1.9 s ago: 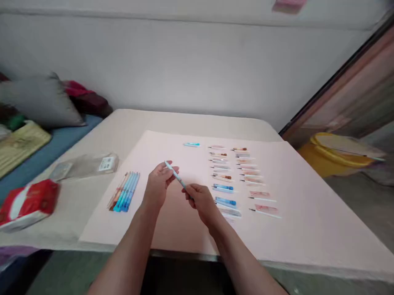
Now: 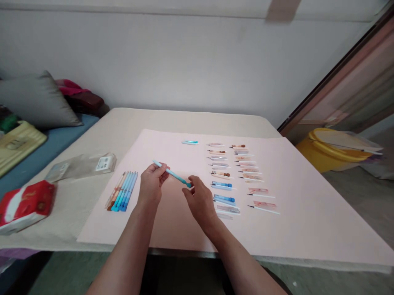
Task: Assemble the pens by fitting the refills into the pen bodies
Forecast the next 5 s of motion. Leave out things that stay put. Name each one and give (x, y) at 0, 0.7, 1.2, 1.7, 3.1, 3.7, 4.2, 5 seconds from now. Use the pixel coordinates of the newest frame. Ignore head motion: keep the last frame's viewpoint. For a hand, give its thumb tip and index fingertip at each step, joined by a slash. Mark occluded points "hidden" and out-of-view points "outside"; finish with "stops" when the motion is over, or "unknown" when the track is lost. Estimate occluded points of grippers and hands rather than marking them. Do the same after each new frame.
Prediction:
light blue pen: (173, 175) (176, 176) (180, 174) (178, 175) (174, 181) (134, 198) (136, 196) (129, 196)
left hand: (166, 164)/(165, 166) (171, 165)/(170, 166) (179, 171)/(179, 172) (180, 171)/(179, 176) (173, 169)/(175, 172) (157, 182)/(155, 181) (157, 183)/(158, 181) (149, 185)/(150, 184)
right hand: (187, 188)/(187, 179) (185, 185)/(185, 180) (186, 181)/(184, 190) (185, 181)/(184, 190) (182, 195)/(179, 191) (185, 191)/(183, 194) (183, 191)/(181, 195) (180, 194)/(179, 197)

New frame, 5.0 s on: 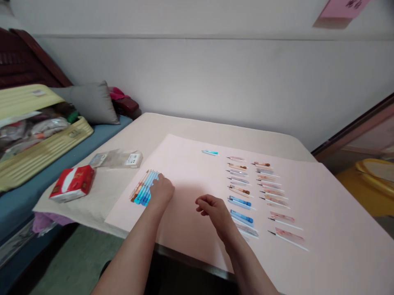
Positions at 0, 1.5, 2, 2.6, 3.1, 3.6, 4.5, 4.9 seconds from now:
light blue pen grip section: (207, 152) (206, 152) (201, 175) (197, 205) (196, 206) (201, 195) (182, 175) (180, 174)
turquoise pen barrel: (214, 153) (209, 151) (205, 175) (201, 200) (203, 199) (204, 200) (204, 201) hidden
thin pen refill: (209, 154) (207, 154) (202, 178) (198, 204) (200, 204) (200, 204) (201, 207) (197, 192)
left hand: (168, 185)/(169, 185) (194, 198)/(194, 193) (190, 194)/(188, 190) (186, 195)/(183, 190) (187, 187)/(185, 183) (200, 184)/(194, 179) (178, 172)/(178, 172) (178, 173)/(177, 174)
right hand: (198, 200)/(196, 203) (210, 155)/(209, 153) (207, 178)/(205, 175) (204, 208)/(204, 204) (206, 211)/(202, 208) (208, 202)/(207, 202) (213, 212)/(208, 211) (204, 205)/(202, 205)

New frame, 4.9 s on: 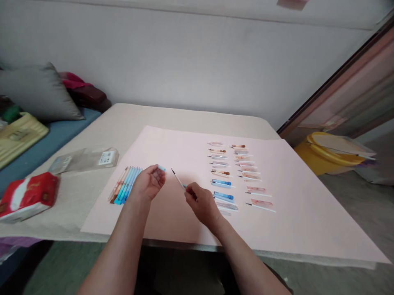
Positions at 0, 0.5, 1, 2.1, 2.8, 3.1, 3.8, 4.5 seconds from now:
light blue pen grip section: (161, 167) (163, 168) (180, 176) (162, 167) (163, 166) (166, 168) (169, 167) (173, 168)
thin pen refill: (180, 182) (179, 182) (187, 185) (169, 171) (172, 173) (174, 175) hidden hidden
left hand: (158, 167)/(158, 167) (161, 164)/(159, 166) (182, 173)/(180, 177) (162, 167)/(162, 167) (167, 166)/(164, 168) (171, 167)/(169, 169) (174, 168)/(174, 170) (177, 169)/(177, 171)
right hand: (188, 193)/(186, 194) (189, 192)/(188, 195) (191, 188)/(191, 190) (196, 192)/(192, 191) (190, 188)/(186, 189) stops

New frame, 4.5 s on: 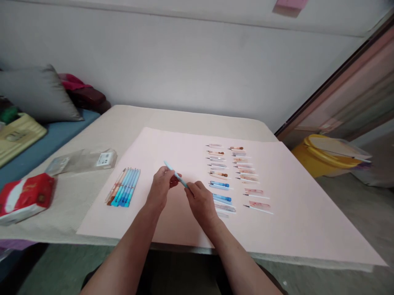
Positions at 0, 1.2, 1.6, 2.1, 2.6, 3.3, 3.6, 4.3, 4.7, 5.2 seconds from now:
light blue pen grip section: (171, 170) (174, 168) (169, 168) (167, 171) (166, 172) (167, 174) (166, 170) (165, 170) (165, 168) (154, 173)
turquoise pen barrel: (183, 183) (182, 186) (179, 186) (177, 186) (175, 188) (175, 189) (176, 186) (178, 185) (177, 185) (155, 193)
left hand: (175, 170)/(176, 172) (176, 169)/(177, 169) (173, 168)/(176, 170) (168, 163)/(168, 164) (164, 163)/(163, 164) (165, 166)/(160, 162) (168, 166)/(163, 164) (169, 167)/(167, 170) (170, 167)/(169, 169) (153, 178)/(152, 178)
right hand: (188, 188)/(186, 189) (183, 188)/(183, 192) (181, 190)/(180, 194) (181, 192)/(180, 197) (178, 192)/(177, 196) (178, 193)/(177, 198) (179, 192)/(179, 196) (183, 192)/(180, 182) (180, 195)/(178, 185) (181, 191)/(179, 188)

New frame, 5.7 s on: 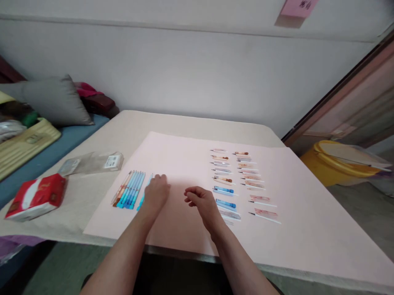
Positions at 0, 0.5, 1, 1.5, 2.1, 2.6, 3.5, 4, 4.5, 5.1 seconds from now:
pale lilac pen grip section: (228, 222) (228, 222) (228, 222) (228, 222) (228, 222) (217, 215) (199, 204) (193, 198) stops
thin pen refill: (230, 219) (230, 219) (230, 219) (230, 219) (230, 219) (230, 219) (230, 219) (230, 219) (221, 218) (206, 215)
left hand: (167, 183)/(166, 182) (168, 189)/(164, 185) (168, 188)/(163, 184) (181, 187)/(178, 184) (189, 196)/(188, 191) (204, 209)/(204, 202) (195, 199)/(196, 200) (190, 195)/(190, 195) stops
right hand: (187, 193)/(185, 192) (187, 193)/(185, 192) (186, 193)/(184, 193) (184, 200)/(178, 198) (222, 200)/(218, 204) (228, 219)/(224, 217) (239, 205)/(235, 207) (231, 217)/(227, 218) (226, 217)/(222, 217) (208, 216)/(207, 217)

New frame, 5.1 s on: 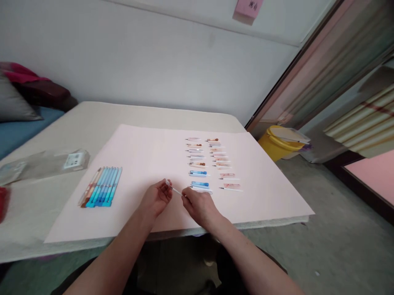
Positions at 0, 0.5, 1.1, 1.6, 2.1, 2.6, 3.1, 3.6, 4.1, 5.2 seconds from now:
pale lilac pen grip section: (167, 182) (168, 182) (175, 183) (176, 185) (166, 178) (164, 177) (161, 180) (162, 179) (165, 179) (162, 175)
thin pen refill: (179, 193) (181, 190) (183, 188) (182, 189) (174, 181) (173, 181) (171, 183) (173, 183) (173, 183) hidden
pale lilac pen barrel: (203, 192) (203, 192) (203, 192) (203, 192) (203, 192) (201, 192) (185, 188) (186, 187) (181, 187) (176, 185)
left hand: (167, 181)/(168, 180) (167, 179)/(167, 179) (179, 183)/(178, 183) (181, 186)/(180, 186) (163, 177)/(162, 177) (162, 177)/(161, 176) (161, 176)/(159, 178) (162, 176)/(159, 178) (167, 176)/(166, 178) (168, 174)/(167, 175)
right hand: (184, 196)/(183, 198) (188, 194)/(186, 197) (182, 187)/(186, 187) (177, 188)/(182, 185) (209, 180)/(208, 182) (204, 192)/(202, 193) (191, 192)/(189, 190) (192, 190)/(188, 189) (185, 189)/(182, 189) (178, 188)/(176, 192)

